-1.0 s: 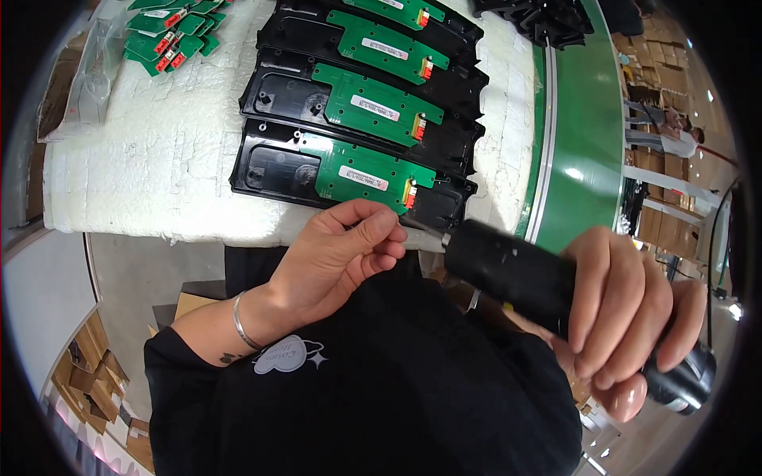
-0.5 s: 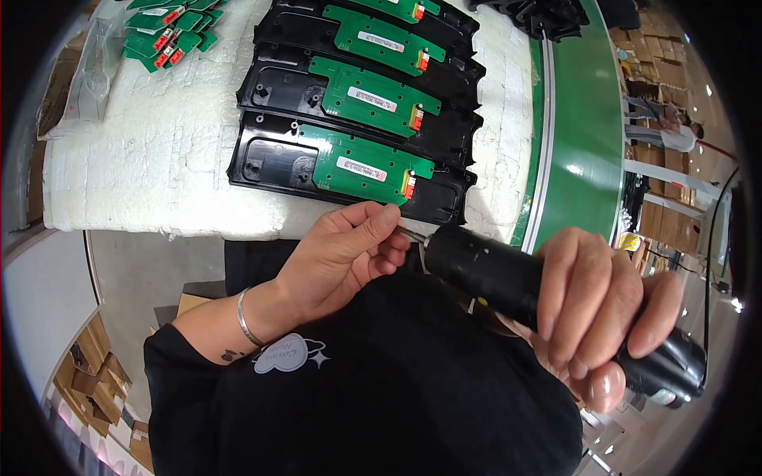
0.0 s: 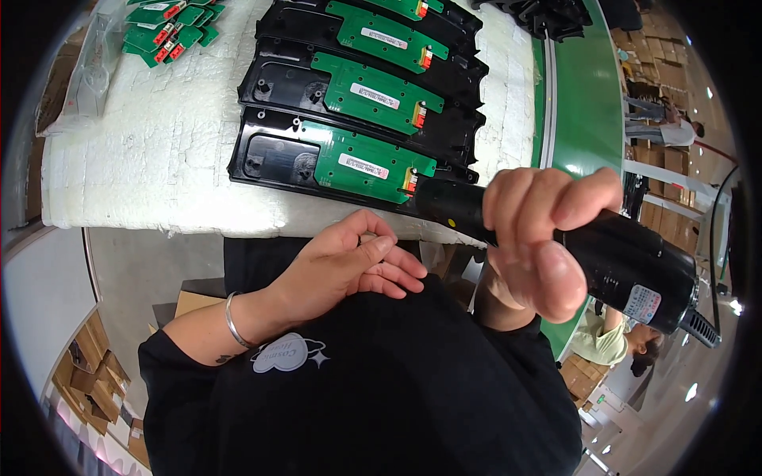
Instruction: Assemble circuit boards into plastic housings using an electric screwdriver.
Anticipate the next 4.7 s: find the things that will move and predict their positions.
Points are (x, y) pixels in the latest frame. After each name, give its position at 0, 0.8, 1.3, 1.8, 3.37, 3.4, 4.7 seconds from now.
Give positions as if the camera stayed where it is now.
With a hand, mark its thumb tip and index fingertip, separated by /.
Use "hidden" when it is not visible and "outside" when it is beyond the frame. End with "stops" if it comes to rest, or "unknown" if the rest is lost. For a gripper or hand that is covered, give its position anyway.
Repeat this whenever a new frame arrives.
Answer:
black electric screwdriver: (557, 242) (546, 229) (558, 275) (527, 279) (512, 313) (504, 313) (440, 215)
left hand: (388, 235)/(407, 246) (379, 230)/(394, 228) (375, 220)/(394, 218) (369, 213)/(401, 227) (346, 217)/(370, 229) (346, 216)/(374, 231) (313, 212)/(316, 193)
right hand: (542, 254)/(584, 208) (521, 246)/(566, 195) (604, 347)/(653, 300) (561, 366)/(627, 299) (551, 432)/(629, 379) (546, 427)/(627, 372) (467, 216)/(460, 101)

